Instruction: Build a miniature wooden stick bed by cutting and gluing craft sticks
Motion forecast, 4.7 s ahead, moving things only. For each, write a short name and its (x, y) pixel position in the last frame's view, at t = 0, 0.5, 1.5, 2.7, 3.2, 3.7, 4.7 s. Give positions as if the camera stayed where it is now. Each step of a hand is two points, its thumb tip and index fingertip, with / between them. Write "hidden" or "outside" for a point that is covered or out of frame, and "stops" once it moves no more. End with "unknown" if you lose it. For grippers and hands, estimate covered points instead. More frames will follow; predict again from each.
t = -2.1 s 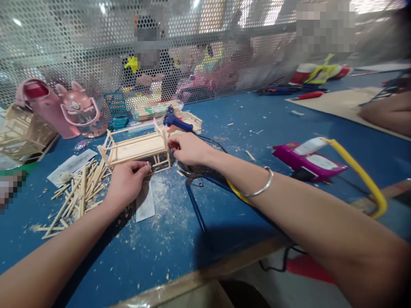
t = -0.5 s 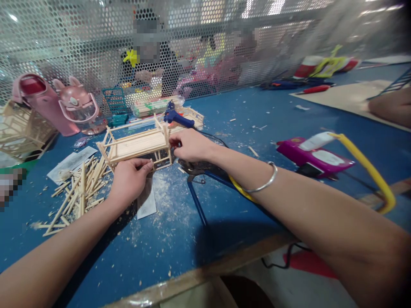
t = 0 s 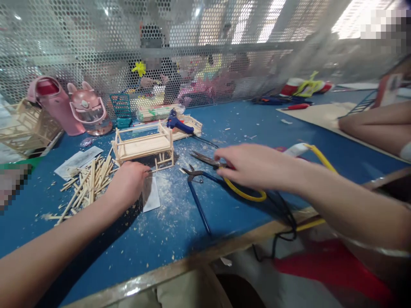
short wooden stick: (154, 170) (157, 168) (162, 163) stops
left hand: (147, 173)/(152, 175) (147, 168)/(151, 164) (152, 165)/(154, 159) stops
right hand: (217, 169)/(214, 165) (197, 149)/(189, 139) (169, 158)/(173, 163) (167, 161)/(170, 163) stops

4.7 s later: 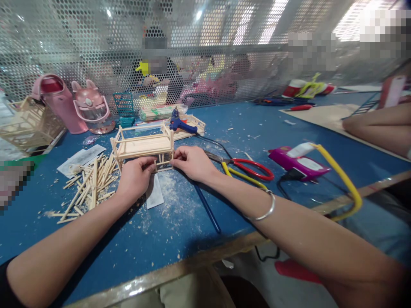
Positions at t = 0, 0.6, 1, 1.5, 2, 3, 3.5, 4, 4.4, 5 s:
blue hot glue gun: (180, 124) (180, 124) (180, 124) (180, 124) (180, 124) (177, 123) (182, 118) (189, 112) (202, 142) (178, 159)
left hand: (155, 165)/(158, 161) (156, 165)/(158, 162) (152, 164)/(158, 158) (157, 167)/(160, 162) (157, 167)/(159, 163) (151, 168)/(157, 161) (150, 167)/(159, 161) (149, 167)/(158, 159) stops
right hand: (171, 162)/(174, 163) (171, 162)/(174, 163) (171, 162)/(173, 163) (171, 162)/(173, 163) (171, 162)/(173, 163) (181, 135)/(181, 126) unknown

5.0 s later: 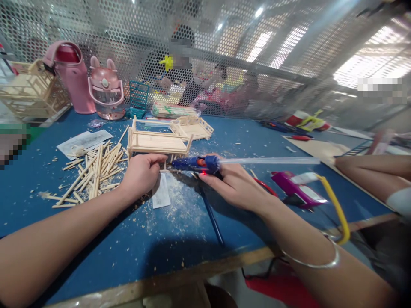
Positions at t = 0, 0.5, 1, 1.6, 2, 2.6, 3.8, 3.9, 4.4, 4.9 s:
scissors with red and yellow handles: (254, 180) (254, 180) (254, 180) (254, 180) (254, 180) (254, 180) (217, 175) (214, 173) (213, 170) (213, 170)
blue hot glue gun: (198, 163) (197, 163) (197, 163) (217, 162) (229, 162) (196, 119) (194, 124) stops
left hand: (156, 163)/(167, 158) (156, 163)/(166, 158) (156, 164)/(167, 159) (157, 165)/(168, 159) (157, 164)/(168, 158) (158, 163)/(167, 158) (79, 148)/(82, 146) (90, 168)/(90, 170) (55, 179)/(66, 178) (63, 190)/(68, 191)
right hand: (201, 174)/(203, 178) (199, 173)/(199, 174) (200, 172)/(200, 174) (216, 171)/(210, 173) (220, 170)/(217, 159) (199, 124)/(198, 115) (223, 177)/(212, 169) (222, 174)/(211, 168) (226, 173)/(219, 164) (249, 187)/(244, 187)

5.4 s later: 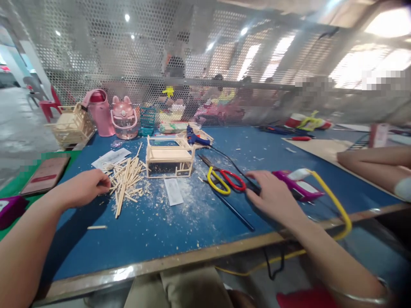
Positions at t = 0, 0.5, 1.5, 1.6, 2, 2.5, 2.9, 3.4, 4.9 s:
scissors with red and yellow handles: (218, 175) (218, 175) (214, 170) (215, 172) (246, 164) (201, 197) (200, 197) (199, 200) (226, 172)
short wooden stick: (97, 228) (87, 228) (174, 185) (175, 182) (175, 180) (177, 187) (177, 189) (181, 194) (174, 171)
left hand: (109, 188)/(106, 193) (120, 176)/(116, 181) (181, 186)/(181, 192) (181, 181)/(179, 184) (185, 180)/(176, 183) (181, 187)/(186, 186) (180, 190)/(185, 195) (181, 193)/(185, 201) (173, 172)/(174, 172)
right hand: (242, 185)/(240, 181) (90, 228)/(97, 228) (216, 176)/(213, 174) (219, 177)/(220, 175) (234, 173)/(235, 163) (193, 210)/(190, 187) (189, 211)/(187, 188) (188, 208)/(186, 196) (218, 162)/(210, 160)

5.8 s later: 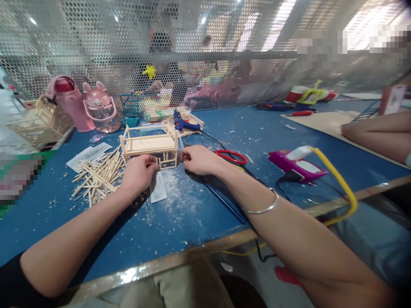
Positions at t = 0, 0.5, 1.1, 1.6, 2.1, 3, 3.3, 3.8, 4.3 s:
scissors with red and yellow handles: (222, 158) (222, 158) (222, 158) (222, 158) (222, 158) (212, 158) (215, 159) (211, 157) (196, 181)
short wooden stick: (158, 163) (158, 163) (159, 163) (158, 163) (158, 162) (157, 163) (156, 164) (147, 173) (135, 160)
left hand: (159, 166)/(160, 165) (159, 166)/(160, 164) (159, 166)/(160, 165) (158, 166)/(159, 165) (158, 165)/(160, 163) (157, 167)/(158, 165) (157, 166)/(158, 166) (144, 168)/(134, 167) (132, 160)/(122, 161)
right hand: (188, 164)/(180, 163) (181, 163)/(178, 161) (182, 164)/(179, 164) (182, 164)/(179, 164) (182, 165)/(178, 165) (219, 163)/(217, 161) (206, 186)/(218, 191) (230, 162)/(218, 150) (181, 202)/(181, 170)

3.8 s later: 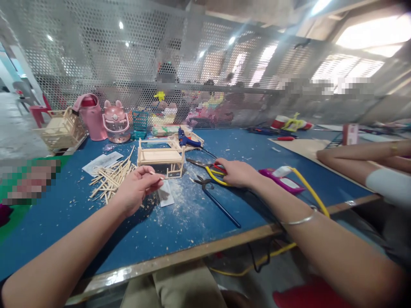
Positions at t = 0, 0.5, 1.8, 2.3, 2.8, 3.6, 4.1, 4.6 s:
scissors with red and yellow handles: (212, 170) (209, 184) (181, 189) (180, 189) (182, 191) (181, 192) stops
short wooden stick: (163, 179) (157, 167) (161, 180) stops
left hand: (162, 174)/(152, 173) (156, 167)/(146, 168) (163, 178)/(168, 183) (163, 182)/(168, 181) (162, 182)/(167, 189) (162, 183)/(167, 188) (164, 184)/(168, 193) (163, 183)/(165, 193)
right hand: (227, 176)/(217, 164) (194, 202)/(193, 177) (165, 212)/(172, 178) (163, 214)/(170, 179) (168, 204)/(170, 184) (164, 210)/(171, 182) (168, 204)/(170, 184) (168, 201)/(168, 186)

